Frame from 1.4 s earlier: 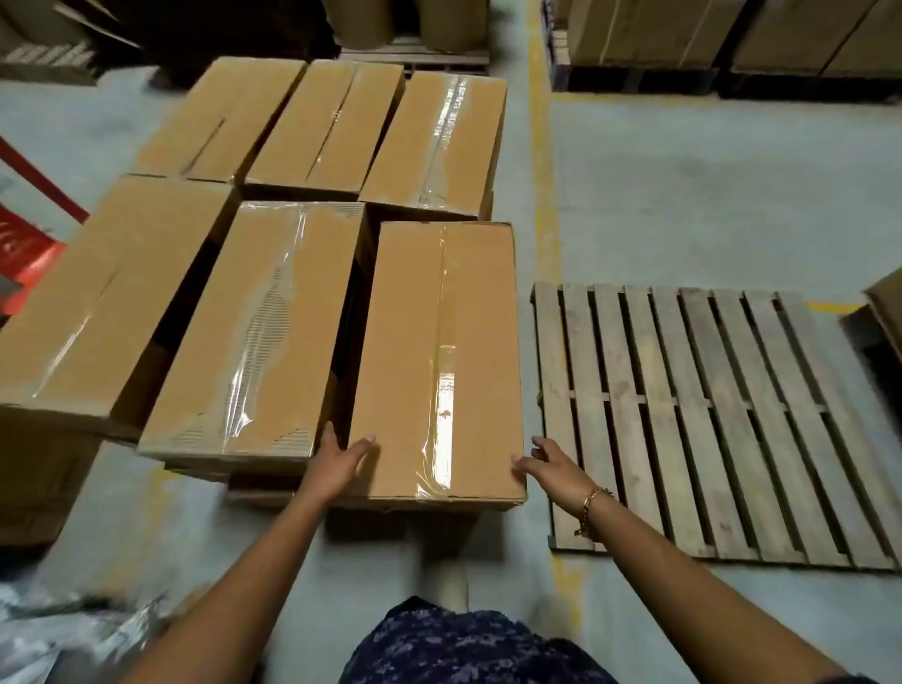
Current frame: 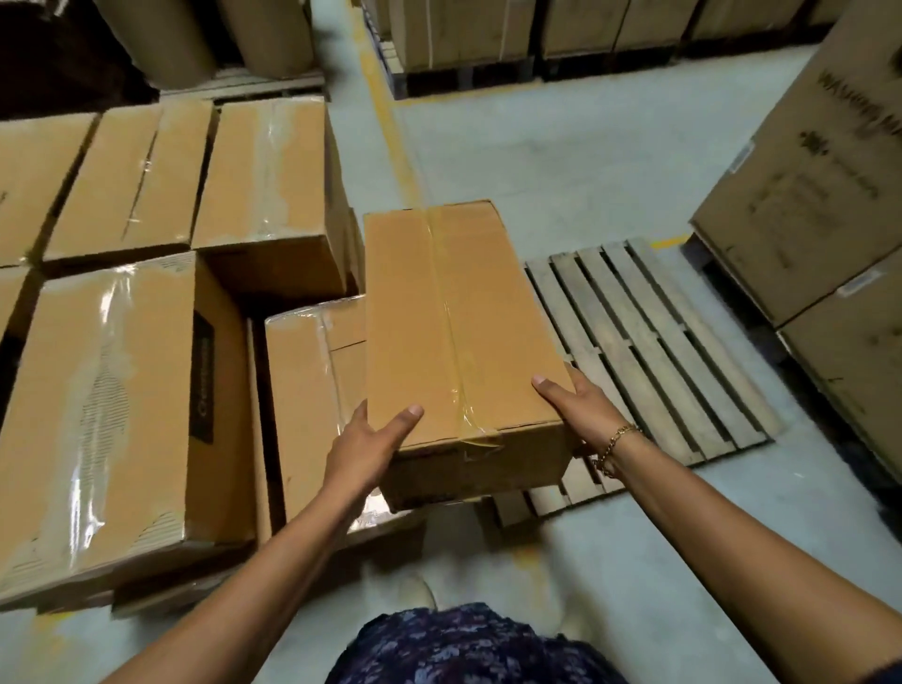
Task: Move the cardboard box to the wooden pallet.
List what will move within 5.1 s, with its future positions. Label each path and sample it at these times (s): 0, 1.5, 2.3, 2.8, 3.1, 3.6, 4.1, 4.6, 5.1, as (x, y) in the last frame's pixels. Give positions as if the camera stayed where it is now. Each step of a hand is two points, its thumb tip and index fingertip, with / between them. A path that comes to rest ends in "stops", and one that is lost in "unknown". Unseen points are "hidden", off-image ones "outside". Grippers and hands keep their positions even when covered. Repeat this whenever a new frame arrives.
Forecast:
cardboard box with yellow tape: (458, 346) outside (871, 259) (781, 284) (740, 287) (704, 257) (691, 249) (673, 252) (673, 258)
left hand: (418, 402)/(363, 391) outside/(888, 300) outside/(837, 304) (799, 319)/(770, 317) (755, 326)/(730, 324) (710, 296)/(689, 293) (684, 281)/(667, 278) (659, 296)/(653, 296) (651, 302)/(655, 302)
right hand: (533, 371)/(546, 362) outside outside (835, 309)/(824, 305) (794, 314)/(786, 308) (741, 288)/(737, 279) (723, 265)/(712, 264) (713, 280)/(695, 290) (712, 284)/(693, 295)

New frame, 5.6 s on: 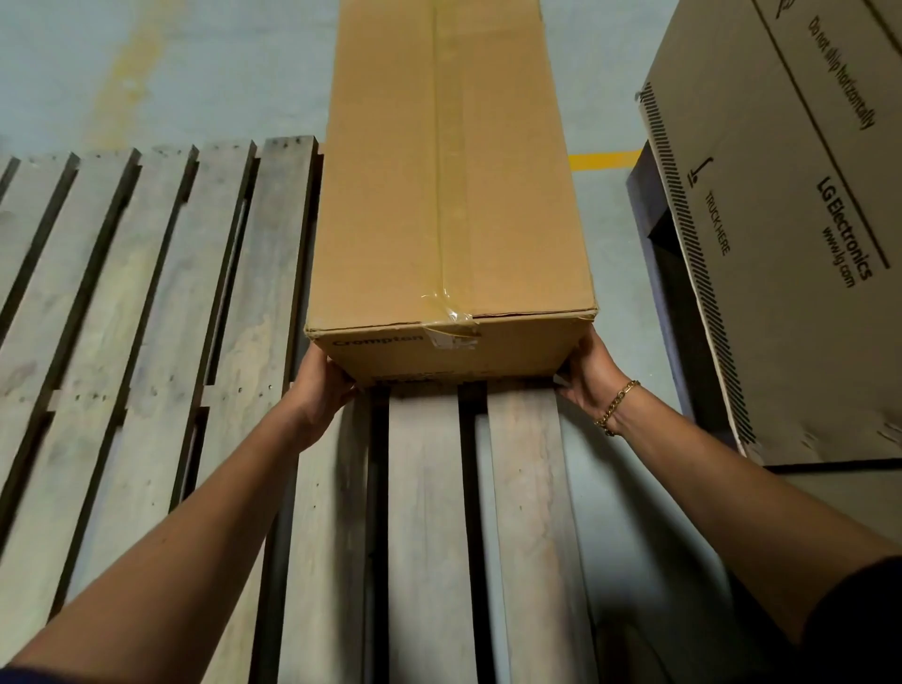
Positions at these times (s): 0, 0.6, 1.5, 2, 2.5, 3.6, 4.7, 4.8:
cardboard box with yellow tape: (448, 181) (436, 185) (422, 191) (424, 194) (426, 196) (450, 197) stops
left hand: (332, 333)/(366, 328) (336, 341)/(366, 336) (335, 339)/(367, 328) (331, 341)/(364, 330) (328, 339)/(360, 330) (253, 282)/(307, 312) unknown
right hand: (571, 310)/(535, 323) (572, 318)/(535, 324) (561, 309)/(535, 319) (555, 255)/(519, 282) (566, 258)/(541, 287) (621, 246)/(570, 296) unknown

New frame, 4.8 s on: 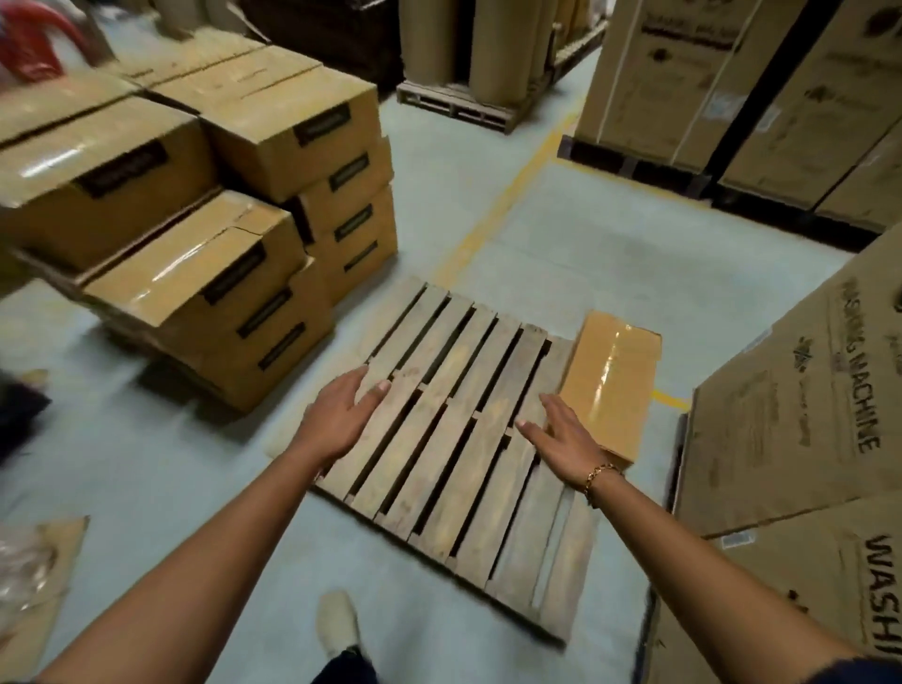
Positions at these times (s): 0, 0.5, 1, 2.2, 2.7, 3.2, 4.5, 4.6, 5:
cardboard box with clear tape and a slit top: (200, 271) (200, 271) (200, 271) (204, 252) (187, 245) (260, 304) (488, 399) (496, 402) (509, 405)
left hand: (384, 378)/(366, 365) (103, 311)/(108, 311) (51, 255)/(54, 263) (120, 272)/(121, 281) (111, 258)/(109, 265) (173, 300)/(180, 296) (446, 393)/(438, 388) (454, 400)/(446, 394) (465, 421)/(458, 408)
right hand: (516, 417)/(540, 391) (258, 327)/(295, 314) (172, 263)/(210, 261) (170, 300)/(190, 318) (165, 269)/(202, 291) (230, 332)/(279, 355) (508, 434)/(518, 441) (514, 439)/(526, 444) (522, 451)/(533, 448)

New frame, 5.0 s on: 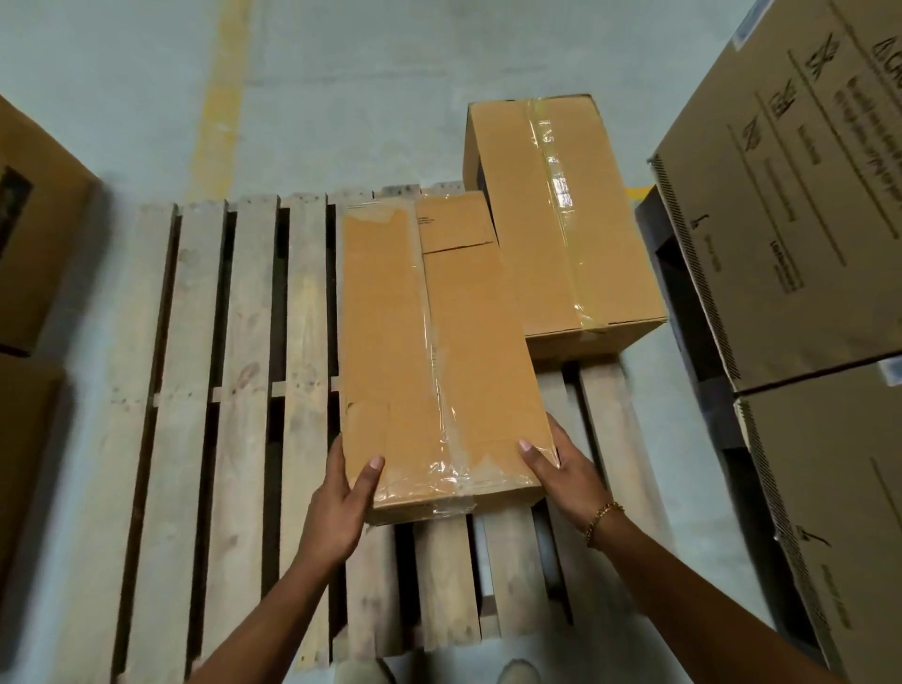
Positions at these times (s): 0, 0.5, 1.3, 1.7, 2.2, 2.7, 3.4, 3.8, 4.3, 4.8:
cardboard box with clear tape and a slit top: (440, 355) (433, 318) (435, 286) (431, 262) (431, 244) stops
left hand: (377, 456)/(349, 428) (384, 417)/(359, 393) (401, 411)/(356, 359) (397, 378)/(358, 328) (395, 357)/(357, 306) (395, 352)/(358, 306) (367, 362)/(324, 312) (105, 441)/(28, 346) unknown
right hand: (521, 440)/(529, 411) (502, 406)/(528, 363) (487, 404)/(532, 326) (483, 373)/(518, 312) (494, 350)/(519, 325) (492, 348)/(520, 326) (497, 358)/(518, 303) (431, 395)/(473, 294) unknown

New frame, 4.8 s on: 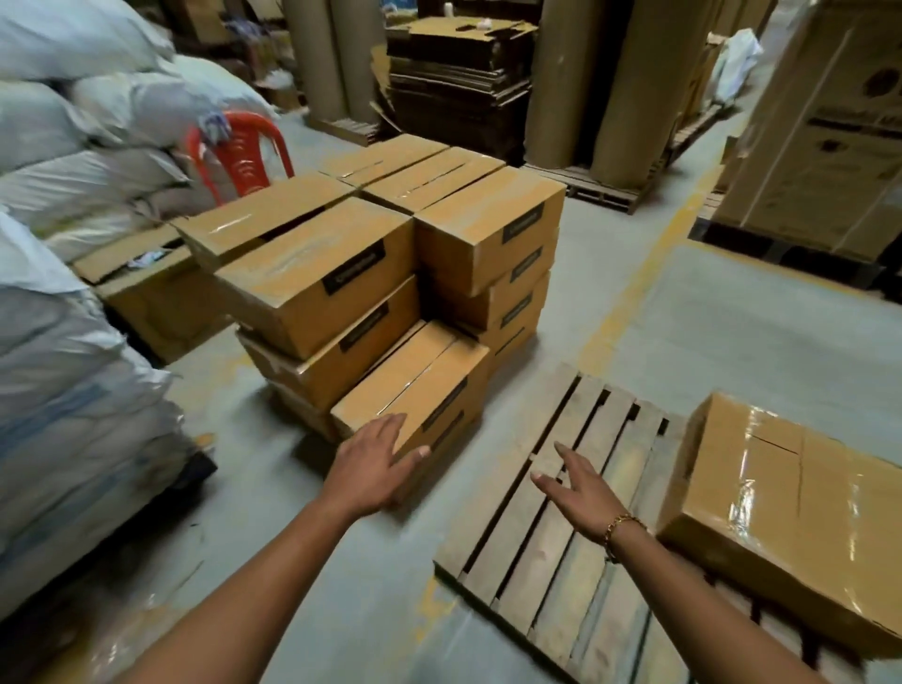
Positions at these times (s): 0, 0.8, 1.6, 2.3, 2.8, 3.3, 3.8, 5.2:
cardboard box with torn corrugated patch: (318, 271) (318, 271) (316, 262) (318, 263) (350, 324) (481, 425) (579, 460) (636, 464)
left hand: (424, 443)/(406, 409) (260, 293)/(248, 285) (233, 249)/(225, 250) (242, 255)/(233, 255) (254, 312)/(257, 303) (383, 391)/(392, 382) (518, 428)/(511, 425) (598, 489)/(588, 471)
right hand: (533, 468)/(554, 439) (344, 315)/(366, 304) (287, 281)/(317, 297) (294, 271)/(327, 279) (328, 344)/(365, 347) (459, 476)/(496, 479) (608, 499)/(634, 511) (640, 537)/(670, 517)

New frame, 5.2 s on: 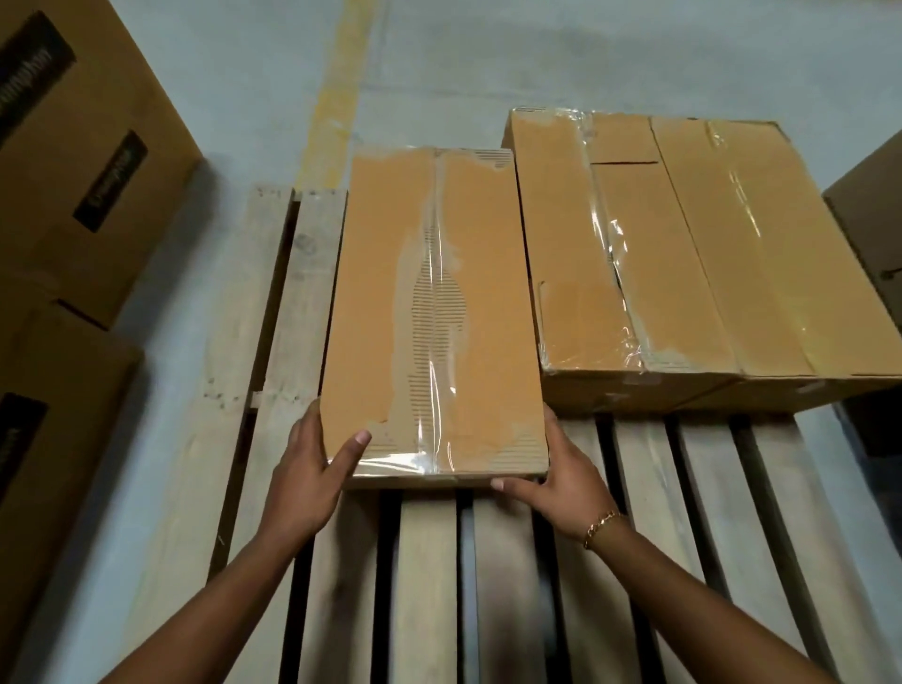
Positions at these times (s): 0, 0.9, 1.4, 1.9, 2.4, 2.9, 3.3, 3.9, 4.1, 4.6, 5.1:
cardboard box with torn corrugated patch: (434, 313) (435, 275) (435, 261) (434, 250) (433, 249) (431, 252) (432, 251) (435, 254) (434, 257) (432, 248) (432, 248)
left hand: (363, 429)/(333, 394) (383, 405)/(332, 346) (380, 371)/(326, 325) (383, 354)/(327, 308) (379, 351)/(331, 310) (375, 346)/(338, 309) (372, 349)/(342, 311) (371, 350)/(342, 313) (371, 352)/(335, 314) (345, 373)/(300, 331) unknown
right hand: (491, 484)/(529, 395) (512, 409)/(561, 338) (513, 387)/(556, 354) (511, 370)/(557, 346) (514, 370)/(557, 350) (519, 370)/(557, 352) (524, 372)/(558, 353) (523, 376)/(555, 358) (526, 377)/(556, 361) (536, 386)/(560, 324) (497, 428)/(546, 261)

